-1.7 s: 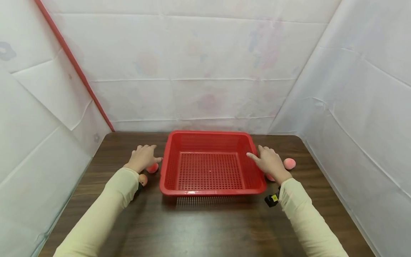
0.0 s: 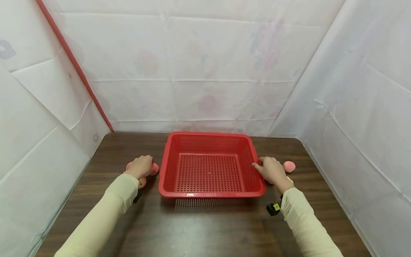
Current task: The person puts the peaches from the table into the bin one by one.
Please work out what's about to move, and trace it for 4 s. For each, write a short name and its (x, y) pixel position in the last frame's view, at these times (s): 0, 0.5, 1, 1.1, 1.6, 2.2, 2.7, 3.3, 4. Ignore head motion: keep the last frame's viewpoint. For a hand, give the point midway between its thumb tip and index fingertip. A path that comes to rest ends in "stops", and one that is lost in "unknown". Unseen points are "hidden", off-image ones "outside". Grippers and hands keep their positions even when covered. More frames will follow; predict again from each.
pink peach: (153, 169) (154, 166) (152, 156) (153, 154) (154, 144) (161, 135) (169, 134) (181, 136) (187, 142)
left hand: (145, 171) (146, 167) (146, 154) (146, 153) (148, 142) (156, 135) (163, 134) (175, 135) (181, 141)

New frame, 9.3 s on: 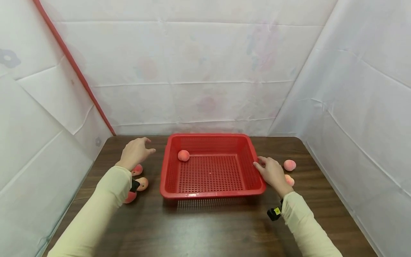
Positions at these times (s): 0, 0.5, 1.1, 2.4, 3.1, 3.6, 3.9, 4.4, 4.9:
pink peach: (137, 170) (137, 170) (137, 170) (134, 167) (136, 161) (138, 153) (141, 149) (145, 143) (149, 141)
left hand: (147, 146) (139, 153) (133, 162) (129, 166) (130, 158) (132, 151) (135, 147) (140, 142) (144, 140)

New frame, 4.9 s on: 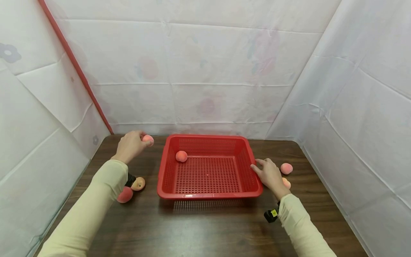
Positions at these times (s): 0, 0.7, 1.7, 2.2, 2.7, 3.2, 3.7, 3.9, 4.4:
pink peach: (148, 141) (154, 137) (164, 134) (171, 133) (178, 135) (184, 136) (188, 140) (190, 141) (193, 146)
left hand: (143, 139) (150, 137) (159, 133) (166, 133) (174, 135) (180, 135) (184, 139) (185, 140) (189, 145)

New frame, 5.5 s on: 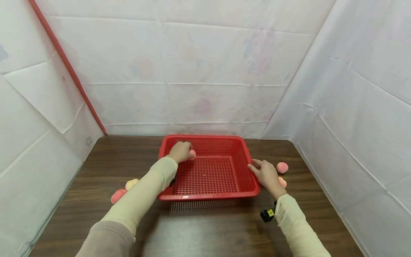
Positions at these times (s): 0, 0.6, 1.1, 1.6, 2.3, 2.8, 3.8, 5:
left hand: (186, 153) (183, 155) (184, 156) (185, 155) (186, 150) (187, 148) (182, 143) (162, 141)

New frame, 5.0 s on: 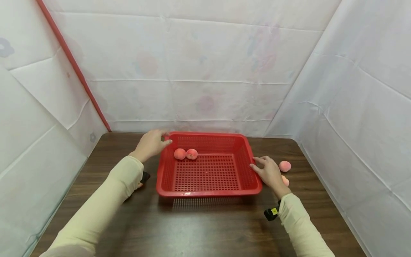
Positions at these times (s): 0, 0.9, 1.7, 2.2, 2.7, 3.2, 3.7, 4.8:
yellow-orange peach: (139, 185) (139, 185) (139, 185) (139, 185) (139, 185) (137, 181) (138, 179) (141, 162)
left hand: (164, 139) (149, 147) (142, 159) (139, 168) (137, 174) (135, 178) (135, 179) (138, 160)

